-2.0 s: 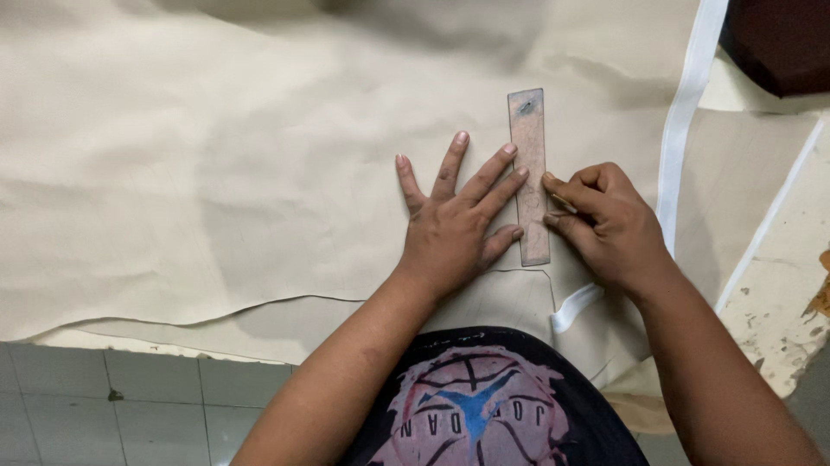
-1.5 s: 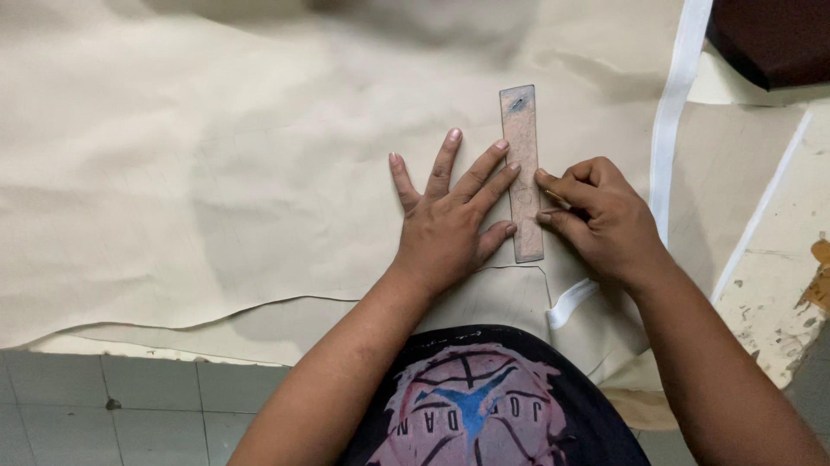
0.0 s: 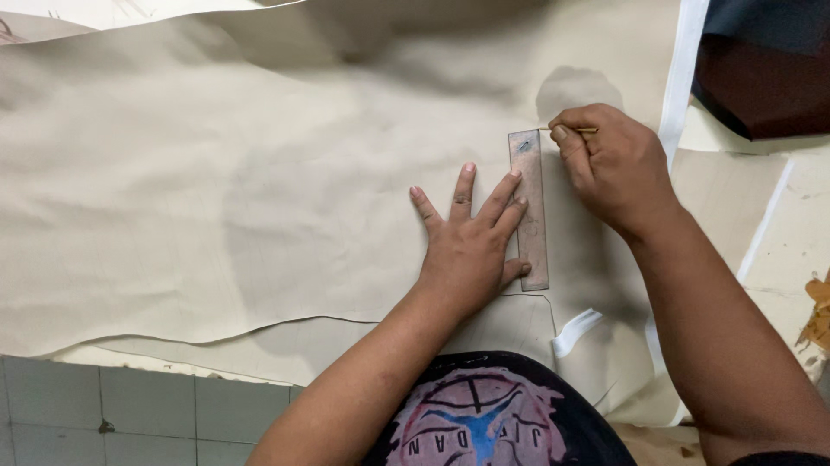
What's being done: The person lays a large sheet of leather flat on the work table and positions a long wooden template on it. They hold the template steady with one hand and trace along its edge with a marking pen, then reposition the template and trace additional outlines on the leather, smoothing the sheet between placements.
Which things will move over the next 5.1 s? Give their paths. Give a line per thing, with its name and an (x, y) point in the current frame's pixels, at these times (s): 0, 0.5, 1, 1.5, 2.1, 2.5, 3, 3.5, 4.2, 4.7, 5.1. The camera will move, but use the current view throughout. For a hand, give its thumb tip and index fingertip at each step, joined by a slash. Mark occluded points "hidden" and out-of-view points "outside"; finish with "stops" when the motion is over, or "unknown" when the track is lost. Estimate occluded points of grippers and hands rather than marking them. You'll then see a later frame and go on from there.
long wooden template: (529, 210) (531, 208) (532, 209) (532, 208) (513, 210) (690, 266) (669, 276) (595, 274) (597, 276) (595, 271) (590, 272)
thin marking pen: (571, 129) (577, 241) (582, 306) (587, 286) (542, 262) (682, 314) hidden hidden hidden hidden hidden
left hand: (525, 271)/(521, 205) (529, 268)/(524, 201) (527, 270)/(523, 202) (528, 273)/(524, 200) (481, 255)/(489, 195) (379, 330)/(372, 298) (346, 349)/(330, 315) (326, 346)/(315, 319) (301, 269)/(266, 226) (309, 245)/(278, 204) (348, 242)/(322, 198)
right hand: (559, 128)/(559, 125) (565, 242)/(566, 235) (577, 309)/(572, 300) (582, 282)/(572, 288) (517, 269)/(543, 238) (661, 313)/(666, 316) (642, 320)/(657, 318) (575, 317)/(605, 305) (573, 319)/(621, 303) (571, 321)/(617, 300) (568, 322)/(610, 303)

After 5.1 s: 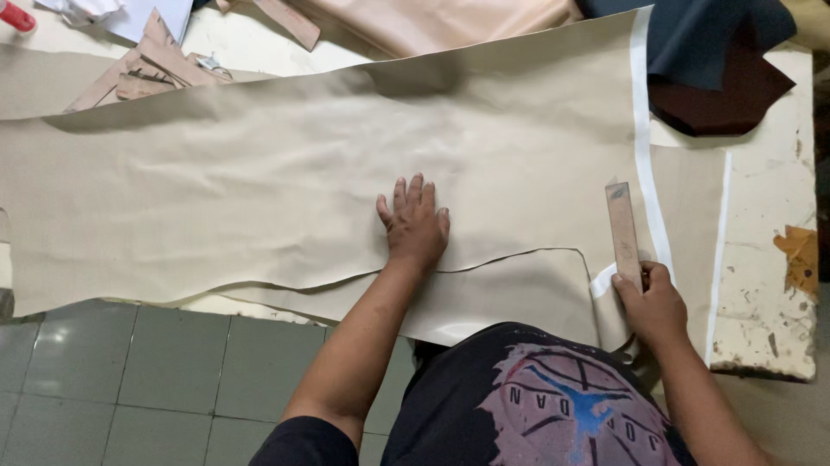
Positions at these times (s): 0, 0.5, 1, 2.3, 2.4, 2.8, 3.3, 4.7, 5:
long wooden template: (624, 238) (618, 244) (615, 248) (606, 222) (592, 213) (571, 206) (565, 206) (690, 206) (660, 217)
thin marking pen: hidden (639, 280) hidden (642, 268) (631, 260) (612, 250) (607, 249) hidden hidden
large beige leather sheet with cut edge: (344, 175) (344, 175) (344, 175) (344, 175) (344, 175) (344, 175) (344, 175) (372, 109) (382, 111)
left hand: (445, 213)/(428, 182) (479, 215)/(463, 183) (511, 222)/(505, 187) (588, 313)/(589, 304) (575, 280)/(576, 270) (570, 242)/(563, 192) (551, 220)/(560, 192) (446, 6)/outside (599, 245)/(581, 217)
right hand: (615, 276)/(644, 266) (611, 283)/(638, 272) (609, 289)/(633, 278) (628, 263)/(624, 260) (613, 254)/(611, 253) (590, 245)/(588, 247) (585, 245)/(586, 244) (695, 253)/(691, 251) (665, 263)/(661, 262)

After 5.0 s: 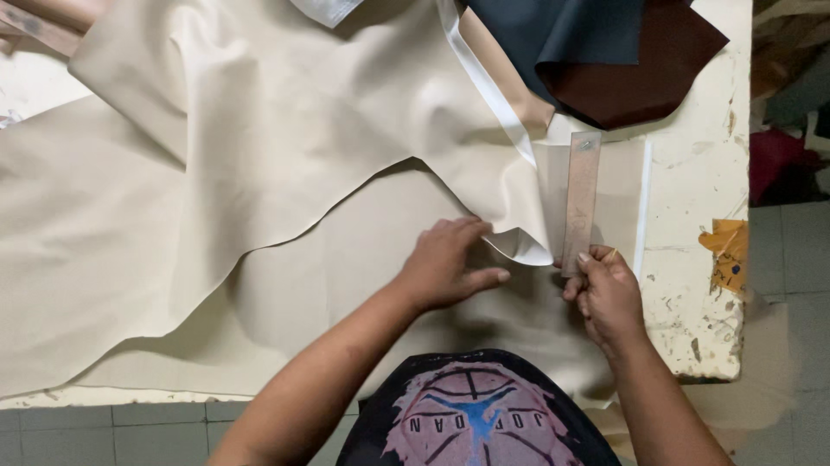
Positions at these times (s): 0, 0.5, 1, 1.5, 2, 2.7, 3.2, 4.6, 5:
long wooden template: (580, 205) (574, 243) (613, 256) (654, 274) (665, 286) (510, 221) (470, 215) (461, 208) (456, 206)
large beige leather sheet with cut edge: (240, 142) (233, 147) (233, 154) (233, 175) (229, 171) (209, 186) stops
left hand: (497, 266)/(482, 230) (510, 330)/(519, 324) (534, 353)/(519, 353) (377, 266)/(367, 240) (189, 258)/(173, 245) (360, 297)/(360, 281) (423, 285)/(419, 248) (393, 164)/(388, 137) (437, 206)/(411, 155)
right hand: (585, 256)/(583, 254) (581, 289)/(577, 292) (587, 323)/(598, 320) (623, 334)/(634, 330) (642, 337)/(653, 336) (535, 278)/(537, 273) (504, 254)/(511, 258) (492, 252)/(498, 249) (486, 252)/(492, 248)

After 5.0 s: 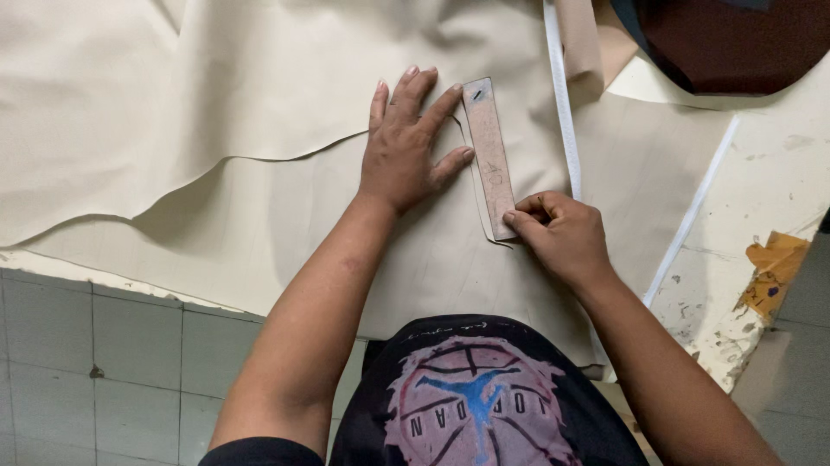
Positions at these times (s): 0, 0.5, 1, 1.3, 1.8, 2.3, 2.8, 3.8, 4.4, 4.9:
long wooden template: (492, 159) (546, 208) (558, 298) (554, 300) (555, 290) (548, 285) (536, 285) (553, 289) stops
thin marking pen: hidden hidden hidden hidden (595, 347) (587, 341) (573, 337) (583, 326) stops
left hand: (471, 155)/(457, 88) (473, 168)/(454, 87) (469, 168)/(450, 91) (469, 168)/(449, 91) (465, 180)/(457, 130) (536, 334)/(533, 282) (525, 314)/(520, 274) (548, 334)/(540, 281) stops
right hand: (511, 217)/(517, 215) (565, 265)/(570, 262) (580, 356)/(583, 349) (575, 353)/(580, 349) (571, 347)/(579, 343) (564, 341)/(572, 331) (556, 339)/(561, 324) (581, 337)/(571, 306) stops

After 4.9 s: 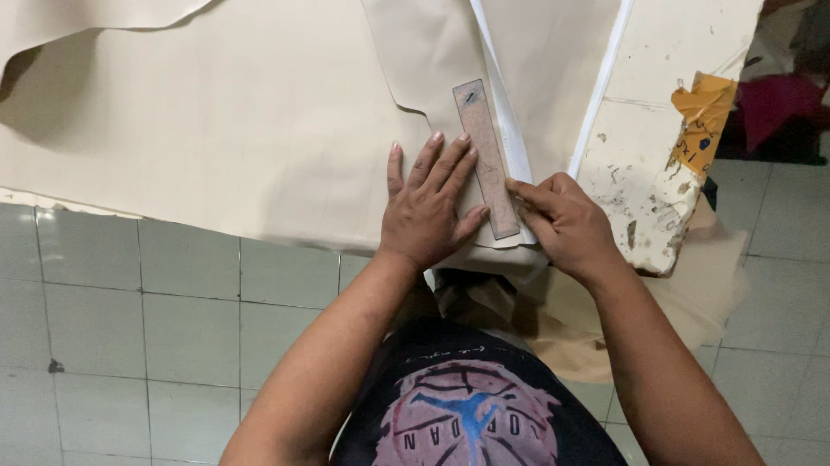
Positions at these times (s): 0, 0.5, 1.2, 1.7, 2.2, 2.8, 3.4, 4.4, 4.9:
long wooden template: (486, 159) (486, 159) (487, 157) (487, 156) (484, 151) (491, 157) (487, 159) (497, 160) (558, 108)
thin marking pen: (525, 205) (526, 207) (526, 205) (526, 205) (505, 153) (481, 132) (475, 82) (527, 197) (578, 147)
left hand: (485, 210)/(472, 150) (485, 208)/(485, 164) (489, 208)/(486, 160) (489, 206)/(485, 157) (514, 221)/(495, 175) (510, 216)/(502, 173) (480, 196)/(486, 131) (428, 178)/(433, 142) (290, 242)/(294, 215)
right hand: (525, 213)/(510, 185) (521, 218)/(508, 186) (525, 216)/(509, 183) (523, 217)/(510, 186) (487, 162)/(494, 159) (472, 143)/(473, 139) (460, 86)/(467, 85) (500, 207)/(522, 192) (562, 150)/(572, 141)

